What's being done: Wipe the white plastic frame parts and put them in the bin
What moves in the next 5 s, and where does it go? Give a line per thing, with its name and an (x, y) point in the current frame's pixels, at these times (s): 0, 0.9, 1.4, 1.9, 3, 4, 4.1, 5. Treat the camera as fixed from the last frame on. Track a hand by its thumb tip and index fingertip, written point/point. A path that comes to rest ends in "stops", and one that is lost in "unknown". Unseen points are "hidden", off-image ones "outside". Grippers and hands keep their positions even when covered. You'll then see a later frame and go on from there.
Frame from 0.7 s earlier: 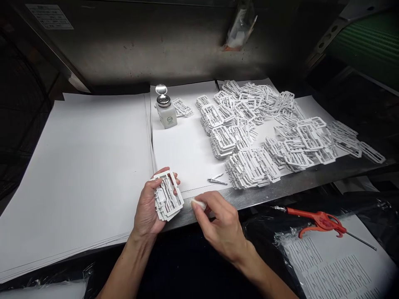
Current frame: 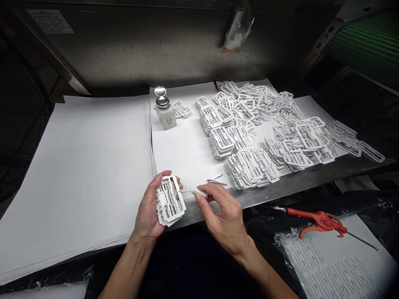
stack of white plastic frames: (170, 200) (171, 211) (173, 207) (171, 197) (168, 198) (171, 198) (171, 199) (172, 195)
small white wiping pad: (200, 193) (171, 186) (177, 185) (171, 217) (185, 213) (188, 203) (193, 198) (198, 197)
left hand: (163, 177)/(170, 173) (162, 180)/(178, 178) (162, 180)/(179, 177) (161, 177)/(175, 176) (159, 177)/(164, 174) (160, 177)/(163, 177) (161, 178)/(164, 176) (162, 174)/(165, 172)
right hand: (201, 196)/(195, 190) (174, 187)/(168, 184) (180, 183)/(175, 183) (173, 217)/(168, 219) (184, 212)/(178, 212) (191, 204)/(184, 202) (193, 198)/(188, 198) (199, 196)/(194, 197)

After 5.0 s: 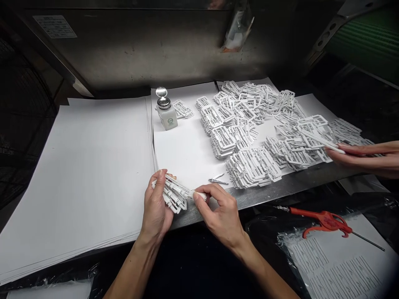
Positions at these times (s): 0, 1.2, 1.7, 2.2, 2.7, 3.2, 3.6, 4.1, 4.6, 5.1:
stack of white plastic frames: (174, 194) (176, 195) (176, 193) (179, 193) (182, 194) (185, 211) (173, 212) (176, 210) (175, 211) (175, 213)
small white wiping pad: (200, 196) (191, 205) (190, 203) (293, 171) (258, 192) (222, 213) (220, 198) (212, 202) (209, 206) (208, 207)
single white plastic frame: hidden hidden hidden hidden (304, 148) (204, 190) (191, 188) stops
left hand: (165, 173)/(168, 172) (180, 174)/(175, 180) (179, 174)/(177, 181) unknown
right hand: (201, 195)/(196, 196) (185, 206)/(186, 202) (187, 202)/(187, 200) (292, 167)/(283, 168) (309, 146)/(316, 152) (215, 194)/(217, 202) (222, 187)/(222, 196) (211, 200)/(209, 199) (209, 201)/(206, 203) (208, 201)/(206, 203)

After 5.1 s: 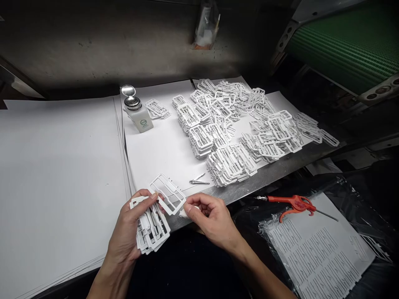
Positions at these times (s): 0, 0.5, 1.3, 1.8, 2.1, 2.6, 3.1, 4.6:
stack of white plastic frames: (150, 226) (150, 226) (147, 228) (147, 225) (135, 237) (149, 235) (152, 233) (147, 245)
small white wiping pad: (186, 213) (184, 211) (180, 213) (181, 216) (199, 216) hidden hidden (179, 229)
single white plastic frame: (168, 194) (167, 193) (166, 194) (167, 193) (161, 216) (167, 237) (168, 240) (160, 220)
left hand: (158, 197)/(152, 199) (158, 194)/(151, 200) (156, 196)/(149, 201) (155, 194)/(154, 194) (156, 201)/(154, 210) (169, 221)/(167, 227) (172, 220)/(169, 228) (160, 215)/(173, 201)
right hand: (186, 206)/(184, 209) (184, 201)/(185, 207) (180, 203)/(183, 211) (179, 206)/(183, 215) (191, 203)/(194, 209) (188, 213)/(185, 216) (189, 216)/(196, 218) (160, 207)/(170, 220)

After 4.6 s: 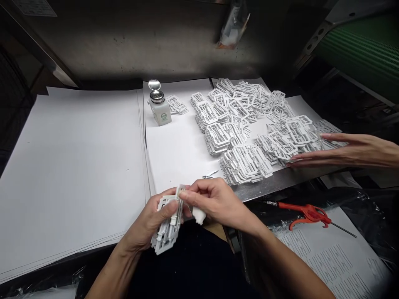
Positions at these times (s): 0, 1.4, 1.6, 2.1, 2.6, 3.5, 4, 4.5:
stack of white plastic frames: (166, 227) (167, 203) (160, 203) (148, 214) (146, 210) outside (66, 290) (72, 286)
small white wiping pad: (199, 215) (164, 219) (193, 208) (163, 230) (162, 227) outside outside outside
single white plastic frame: (179, 206) (170, 194) (161, 192) (149, 204) (148, 202) hidden hidden hidden
left hand: (179, 202)/(189, 191) (162, 183)/(170, 171) (152, 181)/(159, 166) (140, 190)/(150, 172) (135, 186)/(149, 171) outside (63, 286)/(57, 285) (81, 290)/(74, 276)
right hand: (183, 193)/(189, 206) (174, 217)/(164, 216) (191, 207)/(186, 211) (158, 212)/(164, 220) (157, 209)/(163, 217) outside outside/(108, 285) (92, 296)/(115, 274)

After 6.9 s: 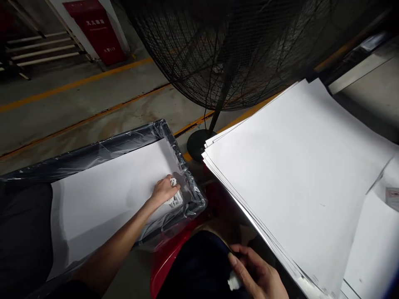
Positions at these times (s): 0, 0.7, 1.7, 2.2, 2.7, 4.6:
stack of white plastic frames: (175, 194) (176, 196) (171, 193) (170, 195) (168, 199) (149, 207)
left hand: (177, 183)/(173, 179) (181, 188)/(177, 183) (174, 189)/(168, 182) (175, 190)/(165, 183) (174, 191)/(167, 185) (138, 208)/(132, 212)

